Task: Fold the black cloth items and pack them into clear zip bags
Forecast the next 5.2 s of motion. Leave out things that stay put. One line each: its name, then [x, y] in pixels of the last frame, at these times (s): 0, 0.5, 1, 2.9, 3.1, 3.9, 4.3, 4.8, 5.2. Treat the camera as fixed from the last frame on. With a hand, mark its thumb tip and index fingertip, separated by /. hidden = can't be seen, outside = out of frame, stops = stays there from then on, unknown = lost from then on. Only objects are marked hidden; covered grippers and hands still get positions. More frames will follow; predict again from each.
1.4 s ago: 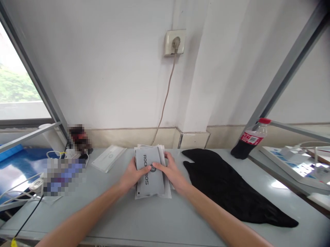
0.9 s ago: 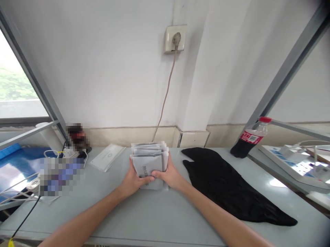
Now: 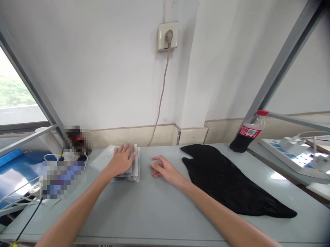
stack of packed zip bags: [128, 166] [105, 160] stops
frosted ROCKBROS zip bag: [104, 158] [104, 158] [104, 158] [141, 159] [153, 166] [143, 168] [135, 170] stops
black cloth: [228, 181] [228, 181] [228, 181] [228, 181] [228, 181] [228, 181] [228, 181] [223, 181] [222, 186]
left hand: [134, 153]/[133, 144] [137, 160]/[136, 150] [137, 161]/[137, 152] [132, 149]/[131, 142] [142, 156]/[136, 144] [128, 168]/[133, 166] [146, 172]/[149, 168] [144, 169]/[146, 168] [144, 170]/[146, 168]
right hand: [150, 163]/[153, 161] [150, 166]/[151, 166] [151, 167]/[151, 168] [168, 148]/[161, 156] [164, 155]/[163, 157] [160, 162]/[157, 160] [178, 151]/[174, 150] [203, 150]/[203, 147] [234, 179]/[238, 174]

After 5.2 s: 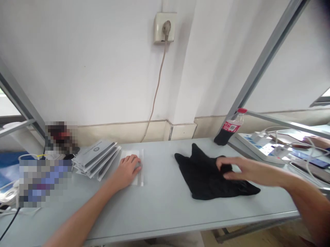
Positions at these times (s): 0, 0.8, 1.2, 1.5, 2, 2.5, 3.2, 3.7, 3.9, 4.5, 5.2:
black cloth: [211, 176] [173, 176] [172, 196] [175, 206] [175, 191] [171, 196] [172, 198] [170, 180] [164, 166] [160, 157] [162, 172]
left hand: [140, 166]/[142, 165] [140, 166]/[142, 164] [140, 167]/[142, 164] [140, 167]/[142, 164] [176, 238]/[179, 203] [155, 173]/[154, 168] [164, 177]/[164, 175] [160, 163]/[164, 159] [159, 156]/[157, 154] [141, 153]/[137, 155] [144, 162]/[144, 163]
right hand: [222, 169]/[225, 164] [190, 196]/[180, 192] [187, 236]/[177, 225] [180, 197]/[175, 193] [170, 171]/[167, 168] [178, 190]/[170, 172] [180, 195]/[173, 182] [170, 181]/[168, 172] [165, 169]/[165, 163] [161, 147]/[159, 147] [154, 161]/[152, 155]

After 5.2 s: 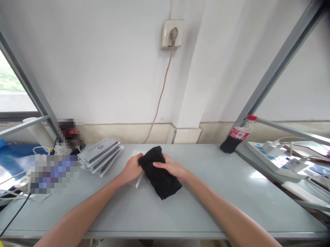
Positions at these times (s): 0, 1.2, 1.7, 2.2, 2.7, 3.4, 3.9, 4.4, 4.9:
frosted ROCKBROS zip bag: [133, 169] [143, 161] [151, 164] [153, 168] [140, 148] [144, 155] [140, 150] [142, 150] [149, 159]
black cloth: [160, 173] [157, 180] [159, 183] [163, 183] [151, 155] [154, 157] [149, 148] [151, 149] [156, 154]
left hand: [144, 162]/[144, 163] [142, 150]/[141, 145] [148, 161]/[149, 158] [152, 169]/[154, 168] [141, 149]/[139, 149] [145, 154]/[144, 153] [137, 145]/[136, 146] [141, 149]/[140, 149] [149, 157]/[147, 158]
right hand: [153, 162]/[153, 156] [149, 162]/[148, 164] [147, 170]/[145, 162] [148, 168]/[146, 167] [154, 156]/[154, 149] [157, 154]/[155, 151] [157, 153]/[153, 154] [157, 152]/[155, 157] [160, 151]/[159, 152]

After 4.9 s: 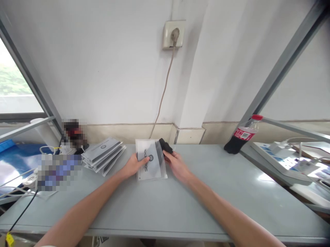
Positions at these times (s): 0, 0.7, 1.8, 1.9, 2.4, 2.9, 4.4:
frosted ROCKBROS zip bag: [151, 159] [152, 161] [157, 168] [156, 167] [149, 161] [153, 167] [144, 157]
black cloth: [158, 154] [159, 157] [159, 170] [158, 169] [153, 162] [154, 167] [144, 157]
left hand: [151, 157]/[149, 158] [140, 148]/[147, 151] [151, 155]/[154, 165] [150, 154]/[153, 162] [141, 149]/[144, 154] [148, 153]/[151, 157] [142, 148]/[140, 149]
right hand: [162, 151]/[161, 153] [161, 153]/[158, 150] [158, 161]/[153, 161] [155, 163]/[154, 161] [160, 155]/[167, 157] [154, 165]/[149, 158] [163, 151]/[156, 152]

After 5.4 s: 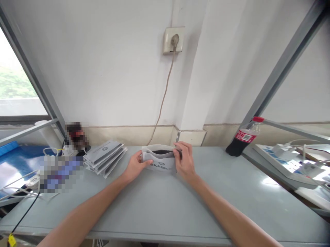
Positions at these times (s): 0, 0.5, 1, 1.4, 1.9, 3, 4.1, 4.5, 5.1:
frosted ROCKBROS zip bag: [160, 158] [156, 157] [156, 158] [153, 160] [158, 170] [151, 194] [150, 201] [154, 197] [156, 190]
black cloth: [160, 158] [156, 156] [156, 158] [153, 160] [158, 170] [151, 194] [150, 201] [154, 197] [156, 190]
left hand: [152, 159]/[150, 154] [148, 153]/[148, 151] [145, 152]/[144, 152] [138, 146]/[140, 151] [144, 156]/[145, 155] [155, 165]/[154, 168] [155, 164]/[152, 169] stops
right hand: [173, 150]/[174, 143] [164, 153]/[164, 150] [168, 148]/[169, 153] [171, 147]/[169, 152] [169, 149]/[171, 156] [156, 162]/[159, 167] [154, 165]/[158, 171] [156, 162]/[160, 167] [160, 159]/[163, 163]

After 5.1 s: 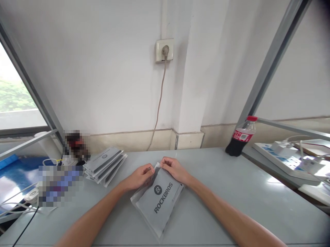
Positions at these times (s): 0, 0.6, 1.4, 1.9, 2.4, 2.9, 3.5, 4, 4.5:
frosted ROCKBROS zip bag: [158, 197] [162, 189] [171, 173] [168, 169] [155, 162] [155, 163] [158, 163] [154, 163] [155, 167]
black cloth: [158, 197] [162, 189] [171, 173] [168, 169] [155, 162] [155, 163] [158, 163] [154, 163] [155, 167]
left hand: [155, 169]/[152, 176] [156, 171]/[151, 177] [153, 169]/[148, 174] [148, 161]/[146, 166] [147, 158]/[146, 157] [142, 155]/[148, 161] [150, 162]/[152, 161] [148, 161]/[149, 160] [145, 157]/[146, 161]
right hand: [160, 165]/[164, 168] [165, 159]/[168, 163] [176, 151]/[177, 155] [176, 150]/[178, 154] [164, 158]/[162, 158] [162, 160]/[161, 158] [163, 158]/[162, 158] [161, 163]/[159, 162] [159, 165]/[158, 164]

